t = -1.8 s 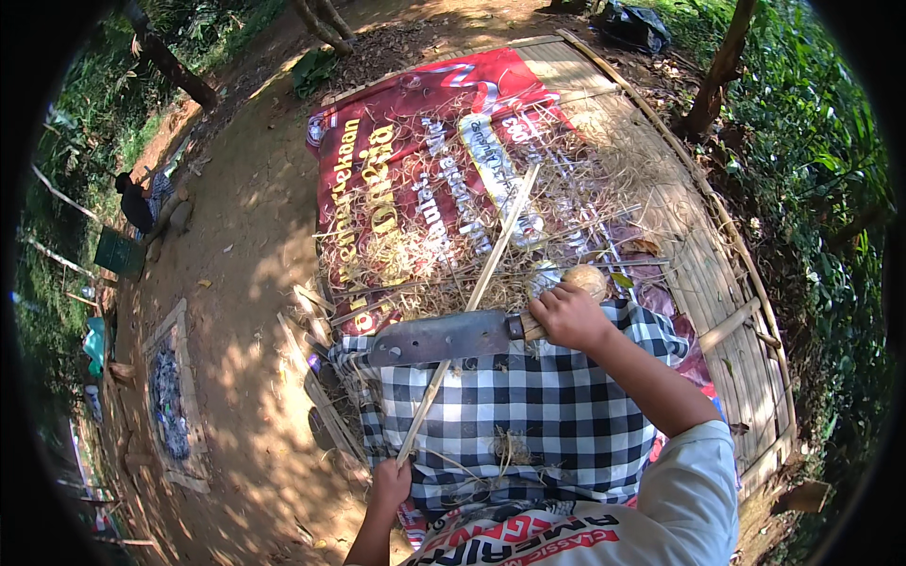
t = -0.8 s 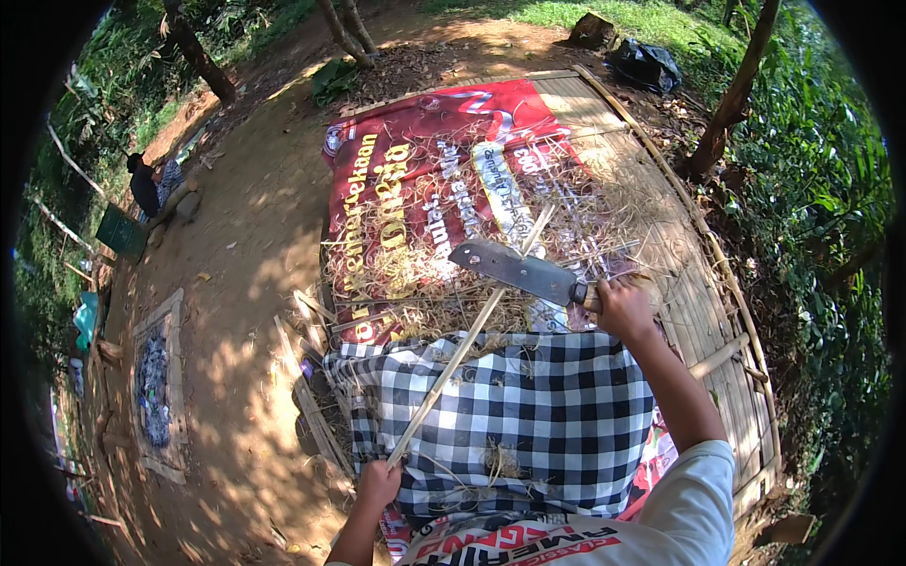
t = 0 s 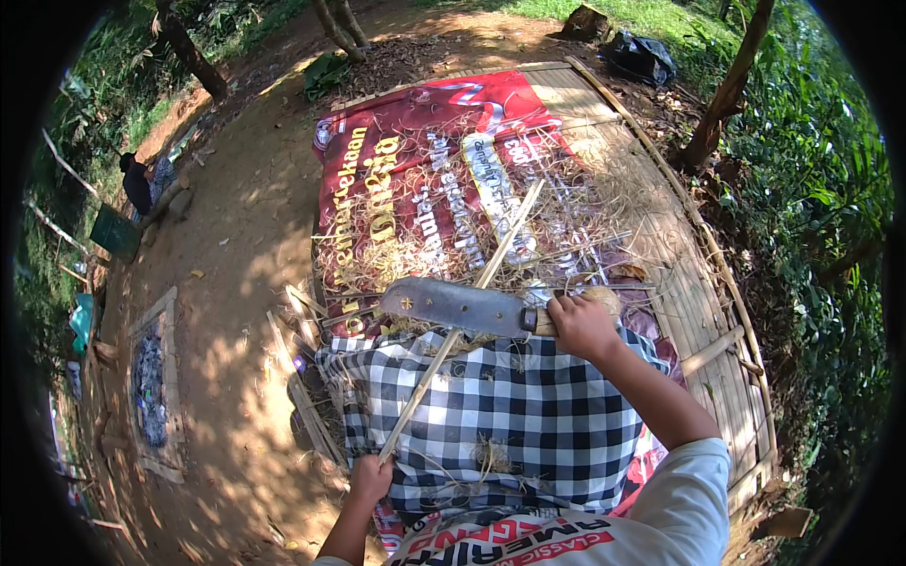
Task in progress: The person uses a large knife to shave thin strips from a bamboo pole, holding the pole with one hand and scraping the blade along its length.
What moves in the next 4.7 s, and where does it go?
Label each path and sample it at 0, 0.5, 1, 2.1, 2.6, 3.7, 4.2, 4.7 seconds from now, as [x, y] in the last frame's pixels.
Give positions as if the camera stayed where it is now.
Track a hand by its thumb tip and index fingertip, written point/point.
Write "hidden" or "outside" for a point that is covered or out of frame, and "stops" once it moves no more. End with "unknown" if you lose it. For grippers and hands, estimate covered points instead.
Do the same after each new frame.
large knife with wooden handle: [488, 311] [532, 257] [571, 227] [641, 231] [529, 249] [548, 266] [558, 220] [448, 336]
left hand: [391, 458]/[384, 468] [390, 461]/[383, 468] [391, 456]/[384, 466] [392, 463]/[385, 470] [389, 466]/[385, 472] [392, 469]/[387, 471] [395, 477]/[388, 474] [399, 478]/[391, 473]
right hand: [562, 319]/[559, 310] [592, 291]/[591, 283] [620, 260]/[627, 253] [645, 296]/[655, 295] [569, 318]/[576, 304] [595, 312]/[601, 301] [569, 301]/[578, 295] [517, 344]/[517, 329]

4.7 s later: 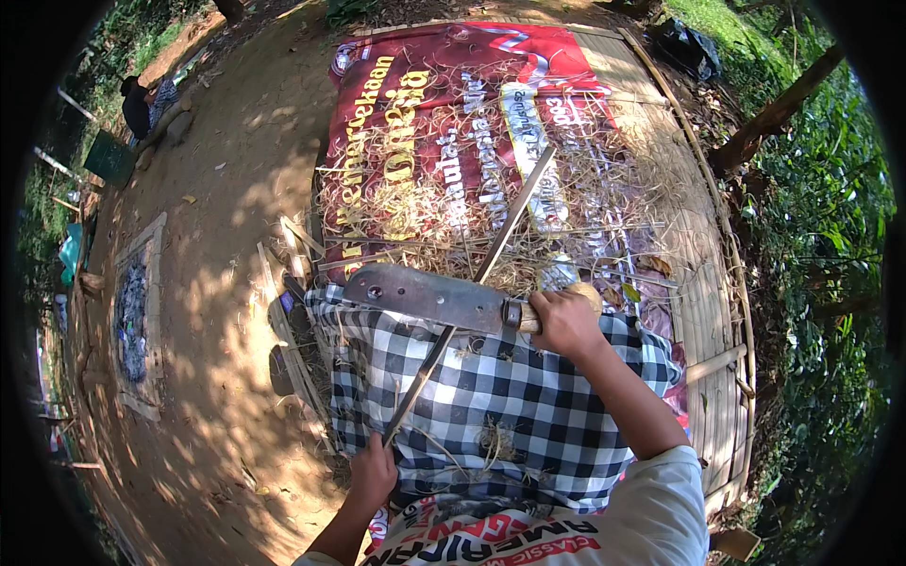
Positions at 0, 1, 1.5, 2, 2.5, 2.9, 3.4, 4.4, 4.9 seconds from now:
large knife with wooden handle: [464, 303] [628, 173] [633, 210] [481, 287] [501, 286] [585, 259] [460, 354] [562, 212] [514, 244]
long thin bamboo strip: [466, 297] [461, 274] [478, 289] [469, 321] [465, 333] [464, 344] [443, 350] stops
left hand: [389, 449]/[382, 442] [387, 447]/[379, 435] [390, 444]/[382, 439] [393, 444]/[383, 444] [392, 440]/[389, 440] [382, 434]/[375, 442] [393, 428]/[384, 441] [390, 426]/[379, 443] [385, 430]/[379, 440]
right hand: [539, 324]/[542, 307] [646, 235]/[654, 233] [637, 294]/[645, 295] [539, 358]/[544, 342] [538, 372]/[545, 365] [582, 350]/[586, 341] [535, 376]/[534, 361] [601, 262]/[608, 250] [576, 277]/[580, 267]

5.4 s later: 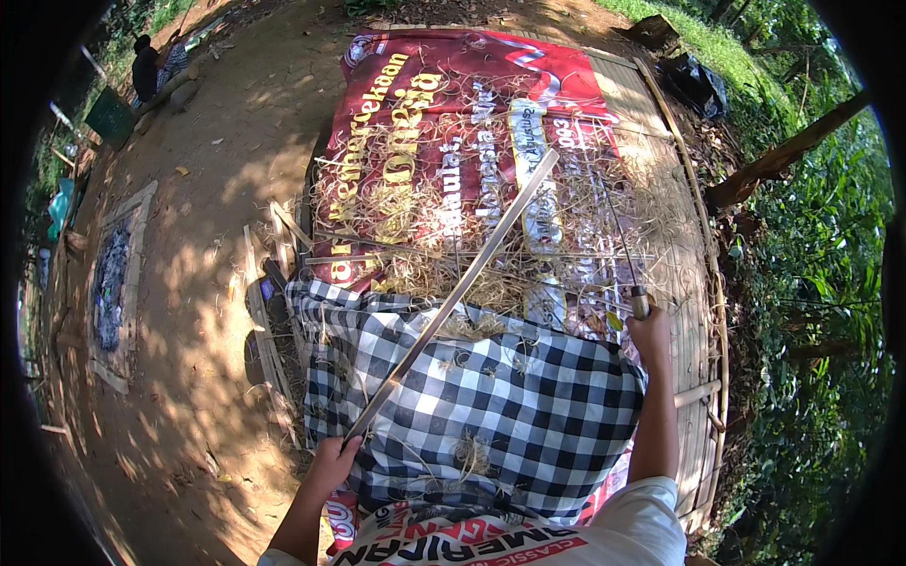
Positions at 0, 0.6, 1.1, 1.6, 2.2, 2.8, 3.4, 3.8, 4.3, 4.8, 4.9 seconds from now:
large knife with wooden handle: [626, 250] [424, 332] [421, 353] [471, 316] [527, 251] [580, 215] [624, 254] [417, 332] [420, 336] [442, 328] [447, 326]
left hand: [358, 439]/[350, 452] [358, 424]/[347, 444] [351, 420]/[344, 449] [353, 420]/[346, 449] [355, 419]/[346, 449] [350, 420]/[340, 448] [350, 418]/[346, 447] [343, 412]/[345, 440] [354, 421]/[343, 447] stops
right hand: [631, 317]/[640, 314] [464, 390]/[494, 371] [462, 388]/[498, 364] [509, 346]/[543, 325] [559, 290]/[591, 282] [600, 250]/[627, 256] [626, 307]/[639, 321] [459, 373]/[493, 356] [460, 367]/[492, 341] [484, 357]/[516, 332] [490, 351]/[524, 328]

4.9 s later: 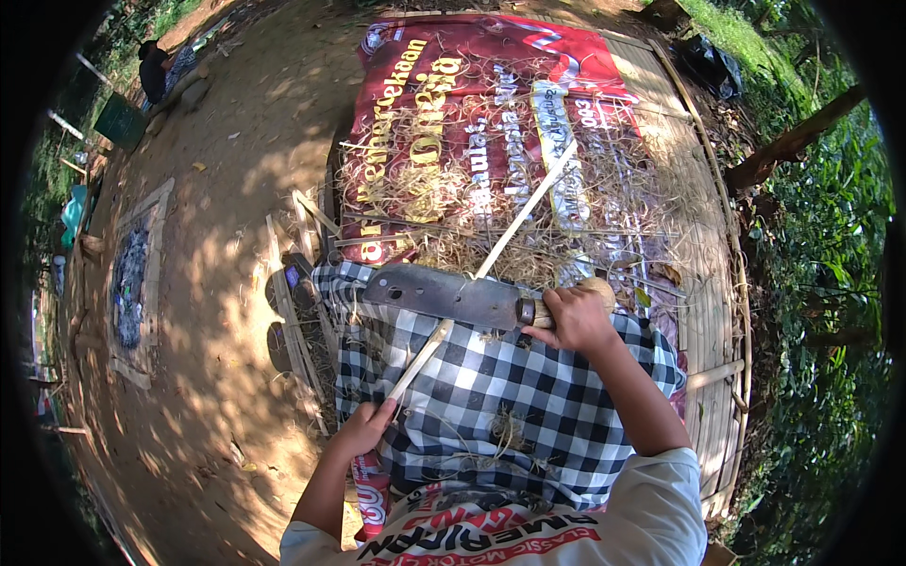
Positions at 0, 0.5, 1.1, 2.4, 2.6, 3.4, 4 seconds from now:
large knife with wooden handle: [483, 301] [650, 209] [515, 256] [571, 237] [577, 242] [567, 229] [597, 216]
left hand: [391, 399]/[385, 429] [384, 406]/[372, 428] [385, 401]/[375, 434] [387, 400]/[377, 430] [386, 399]/[372, 431] [381, 404]/[367, 431] [378, 402]/[360, 428]
right hand: [526, 325]/[558, 302] [660, 249]/[678, 265] [551, 306]/[578, 302] [605, 273]/[630, 266] [608, 274]/[634, 266] [595, 272]/[622, 264] [607, 259]/[630, 261]

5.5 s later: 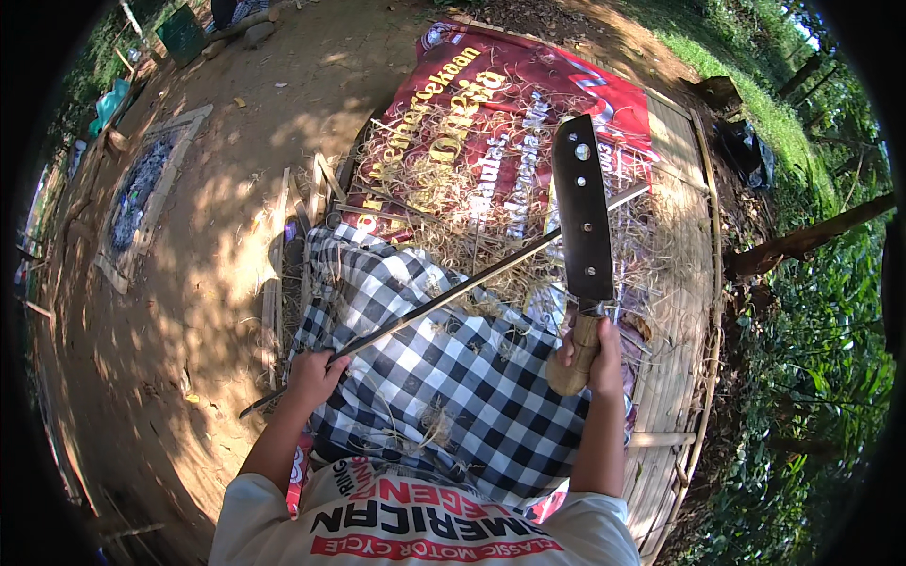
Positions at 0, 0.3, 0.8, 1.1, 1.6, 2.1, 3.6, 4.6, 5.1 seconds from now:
large knife with wooden handle: [586, 255] [541, 316] [461, 343] [535, 314] [557, 316] [507, 324] [467, 350] [533, 340] [541, 334]
long thin bamboo strip: [446, 297] [438, 314] [455, 316] [445, 316] [448, 315] [443, 318] [444, 317] [433, 329] [434, 329]
right hand: [610, 315]/[574, 326] [577, 358]/[535, 379] [504, 387]/[476, 408] [558, 368]/[514, 380] [572, 370]/[525, 384] [528, 376]/[486, 392] [484, 407]/[460, 420] [550, 382]/[509, 398] [562, 376]/[522, 395]

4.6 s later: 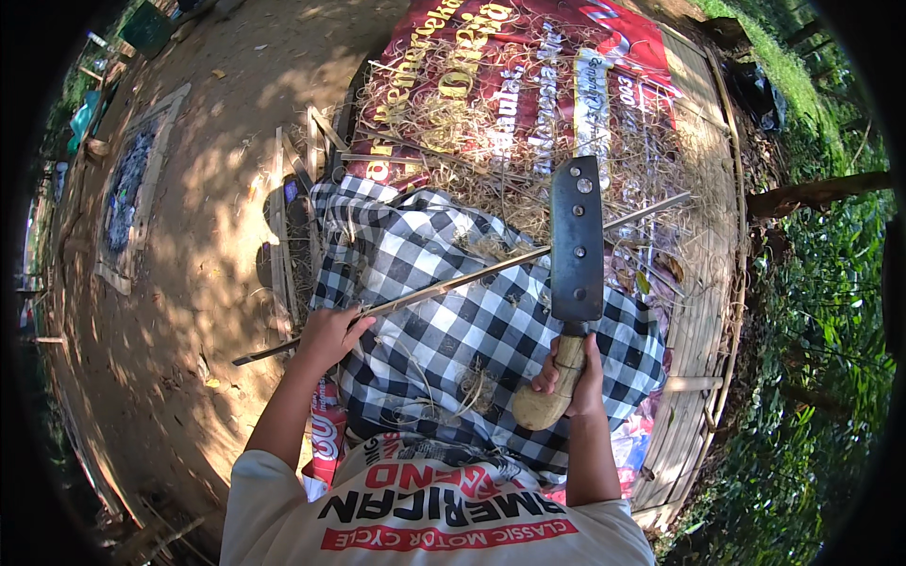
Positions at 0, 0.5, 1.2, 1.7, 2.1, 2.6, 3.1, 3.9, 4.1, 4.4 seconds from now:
large knife with wooden handle: [578, 286] [586, 279] [554, 300] [566, 284] [538, 293] [534, 302] [492, 330] [486, 338] [498, 330] [486, 342]
right hand: [597, 331]/[555, 350] [610, 325]/[568, 346] [585, 341]/[546, 369] [593, 339]/[552, 362] [573, 344]/[532, 370] [557, 352]/[518, 382] [533, 368]/[501, 398] [528, 375]/[496, 405] [538, 370]/[501, 400] [533, 374]/[495, 405]

